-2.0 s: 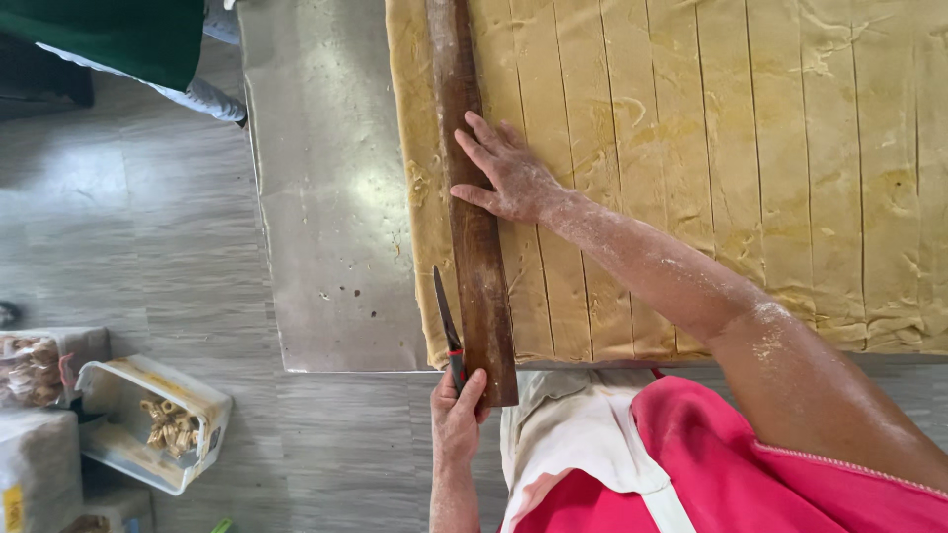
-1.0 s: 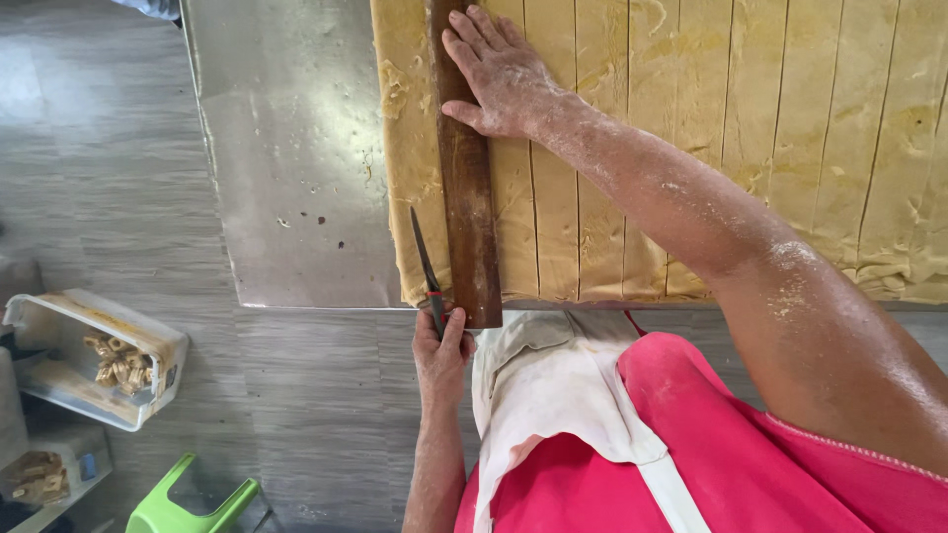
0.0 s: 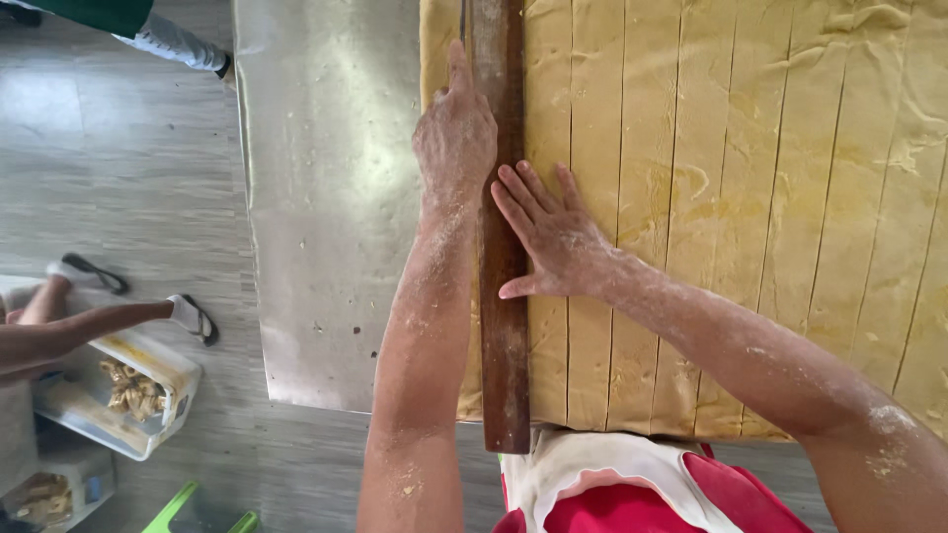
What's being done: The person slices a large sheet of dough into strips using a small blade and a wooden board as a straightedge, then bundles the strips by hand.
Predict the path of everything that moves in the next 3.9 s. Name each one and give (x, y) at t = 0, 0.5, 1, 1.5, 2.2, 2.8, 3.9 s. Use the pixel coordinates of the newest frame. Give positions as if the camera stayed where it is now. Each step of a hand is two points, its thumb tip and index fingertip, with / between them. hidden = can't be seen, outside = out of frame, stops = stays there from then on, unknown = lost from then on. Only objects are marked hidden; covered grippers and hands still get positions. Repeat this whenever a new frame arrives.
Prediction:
long dark wooden board: (502, 207) (503, 193) (493, 251) (499, 281) (519, 231) (538, 179) (522, 262)
small knife with black and red handle: (462, 27) (463, 116) (463, 196) (471, 332) (486, 346) (433, 437) (486, 399)
left hand: (476, 88)/(449, 39) (467, 45)/(459, 19) (469, 254)/(447, 201) (478, 389)/(456, 340) (494, 401)/(472, 350) (447, 477)/(417, 441) (506, 446)/(505, 414)
right hand: (503, 298)/(500, 183) (506, 287)/(501, 171) (497, 289)/(488, 169) (503, 271)/(494, 154) (498, 318)/(482, 280) (481, 268)/(473, 235) (528, 198)/(534, 162)

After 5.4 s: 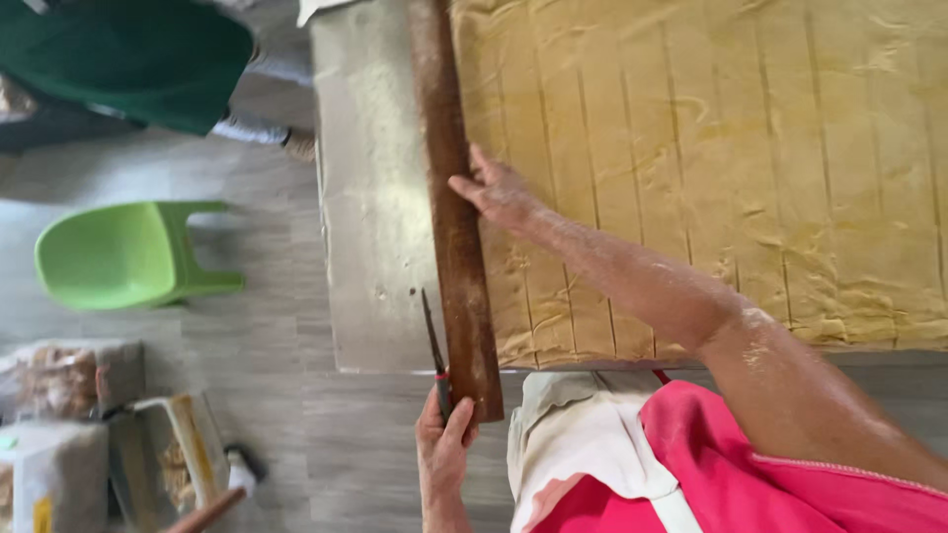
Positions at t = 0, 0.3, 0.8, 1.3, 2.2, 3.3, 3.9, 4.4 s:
long dark wooden board: (455, 207) (463, 203) (475, 209) (470, 223) (476, 227) (500, 193) (491, 177) (491, 207)
small knife with black and red handle: (438, 363) (444, 346) (458, 338) (448, 345) (456, 338) (448, 35) (452, 97) (455, 145)
left hand: (470, 399)/(466, 376) (471, 383)/(469, 360) (483, 378)/(469, 351) (470, 383)/(456, 362) (481, 370)/(469, 356) (470, 84)/(436, 47) (464, 62)/(450, 35) (468, 206)/(441, 155)
right hand: (457, 179)/(480, 146) (463, 171)/(487, 130) (475, 179)/(498, 121) (464, 173)/(438, 143) (471, 174)/(454, 140) (489, 242)/(487, 154) (483, 225)/(480, 140) (481, 232)/(473, 135)

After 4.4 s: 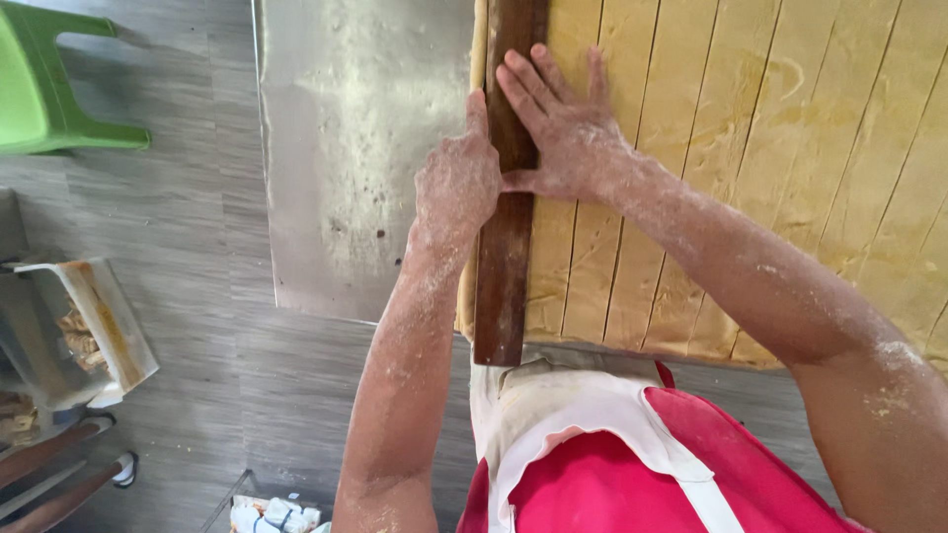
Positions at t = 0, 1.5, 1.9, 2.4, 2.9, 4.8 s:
long dark wooden board: (511, 163) (552, 154) (564, 154) (574, 142) (644, 124) (737, 86)
small knife with black and red handle: (483, 81) (504, 267) (507, 303) (482, 303) (458, 237) outside
left hand: (488, 161)/(463, 91) (500, 329)/(490, 270) (497, 375)/(482, 321) (496, 343)/(491, 333) (472, 281)/(474, 268) outside
right hand: (499, 196)/(508, 71) (514, 256)/(501, 230) (522, 246)/(508, 221) (594, 302)/(574, 298) (651, 331)/(627, 319) unknown

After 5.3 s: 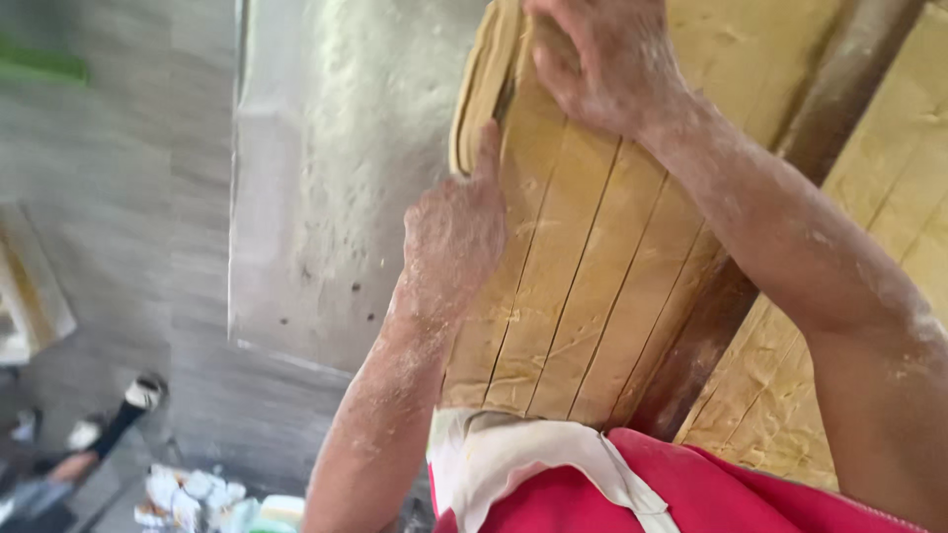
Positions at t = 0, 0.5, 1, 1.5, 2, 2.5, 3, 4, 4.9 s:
long dark wooden board: (770, 222) (770, 222) (770, 222) (770, 222) (770, 222) (770, 222) (770, 222) (652, 135) outside
small knife with black and red handle: (502, 104) (477, 341) (467, 365) (414, 400) (386, 410) (449, 351) (502, 299) (525, 210) (701, 214)
bunch of thin dough strips: (480, 104) (480, 104) (480, 104) (509, 232) (495, 200) (689, 229) (911, 262) (825, 224) (916, 211)
left hand: (477, 198)/(471, 129) (456, 414)/(453, 348) (458, 436)/(448, 383) (422, 459)/(400, 420) (400, 455)/(375, 419) (451, 399)/(430, 355) (501, 351)/(488, 300) (543, 263)/(523, 200) (700, 307)/(682, 220)
right hand: (553, 34)/outside (539, 215)/(544, 193) (512, 300)/(514, 275) (506, 302)/(482, 275) (460, 280)/(463, 263) unknown

